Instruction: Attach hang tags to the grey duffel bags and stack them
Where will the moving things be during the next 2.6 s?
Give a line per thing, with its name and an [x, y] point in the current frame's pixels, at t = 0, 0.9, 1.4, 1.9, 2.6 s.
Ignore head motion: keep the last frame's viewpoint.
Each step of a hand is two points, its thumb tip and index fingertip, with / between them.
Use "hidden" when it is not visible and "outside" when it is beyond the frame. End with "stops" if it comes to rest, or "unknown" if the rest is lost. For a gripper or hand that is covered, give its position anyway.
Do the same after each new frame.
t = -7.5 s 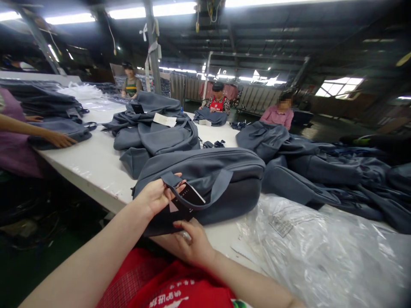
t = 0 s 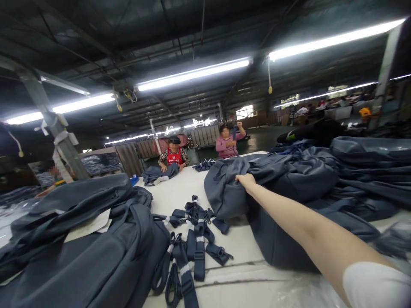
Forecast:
right hand: [235, 176]/[239, 179] [283, 282]/[273, 264] outside unknown

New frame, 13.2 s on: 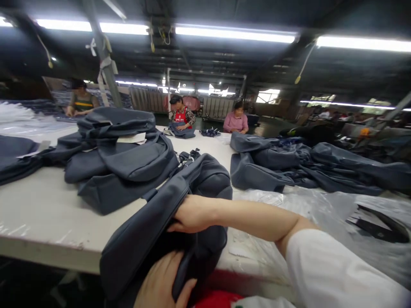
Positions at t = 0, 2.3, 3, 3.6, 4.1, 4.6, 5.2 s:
grey duffel bag: [170, 231] hidden hidden hidden [177, 225] stops
folded grey shoulder strap: hidden hidden [157, 155] [154, 208] [151, 253] [148, 264] [124, 298]

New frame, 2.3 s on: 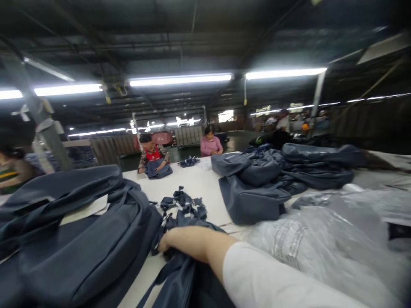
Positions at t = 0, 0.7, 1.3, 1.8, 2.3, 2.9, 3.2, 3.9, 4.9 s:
folded grey shoulder strap: hidden [109, 267] outside outside outside hidden hidden hidden outside

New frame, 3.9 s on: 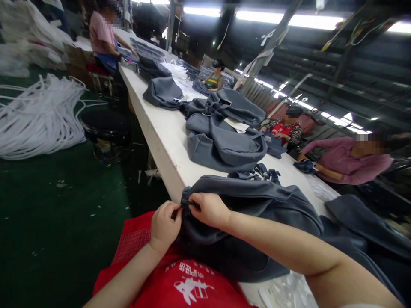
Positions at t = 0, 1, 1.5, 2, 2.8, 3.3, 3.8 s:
grey duffel bag: [250, 224] [247, 220] [249, 219] [252, 223] [276, 227] [279, 227] [295, 229]
folded grey shoulder strap: [186, 201] [202, 212] hidden hidden hidden hidden hidden
left hand: [181, 208]/[182, 212] [189, 205]/[186, 208] [197, 206]/[193, 207] [194, 203]/[189, 205] [300, 207]/[285, 210] [313, 238]/[307, 228] [295, 217]/[287, 219]
right hand: [191, 206]/[191, 204] [212, 220]/[216, 216] [231, 215]/[232, 202] [243, 229]/[241, 216] [263, 271]/[263, 236] [263, 268]/[258, 250] [311, 275]/[304, 262]

